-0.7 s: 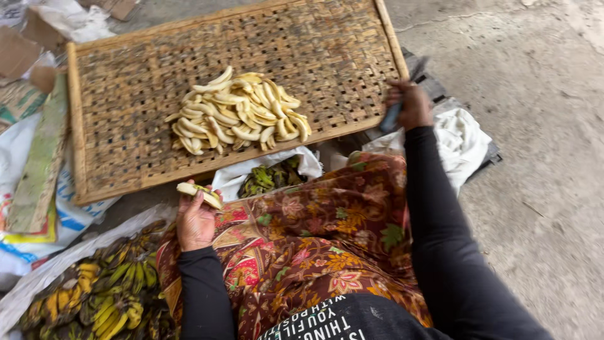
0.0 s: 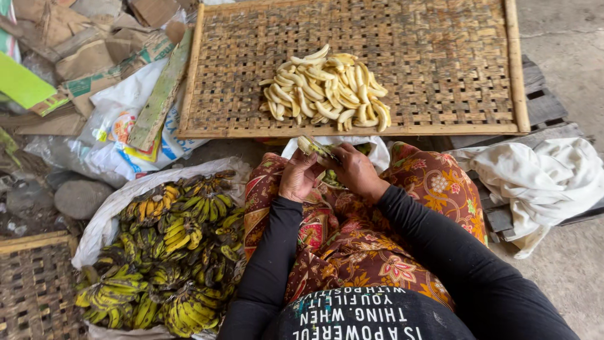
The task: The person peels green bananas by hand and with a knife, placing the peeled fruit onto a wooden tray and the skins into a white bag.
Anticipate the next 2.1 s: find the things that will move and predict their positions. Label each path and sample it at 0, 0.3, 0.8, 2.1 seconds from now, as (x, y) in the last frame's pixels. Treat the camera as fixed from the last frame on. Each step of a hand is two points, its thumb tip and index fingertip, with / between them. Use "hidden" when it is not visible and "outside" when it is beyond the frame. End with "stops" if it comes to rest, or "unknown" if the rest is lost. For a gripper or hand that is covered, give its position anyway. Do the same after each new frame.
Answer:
small knife: (329, 157) (331, 156) (342, 158) (352, 150)
partly peeled green banana: (314, 149) (315, 150) (322, 151) (332, 167)
left hand: (311, 154)/(312, 139) (315, 157)/(314, 142) (331, 161)/(326, 144) (330, 165)/(339, 149)
right hand: (326, 161)/(329, 152) (332, 162)/(332, 152) (340, 157)/(342, 154) (345, 157)/(346, 142)

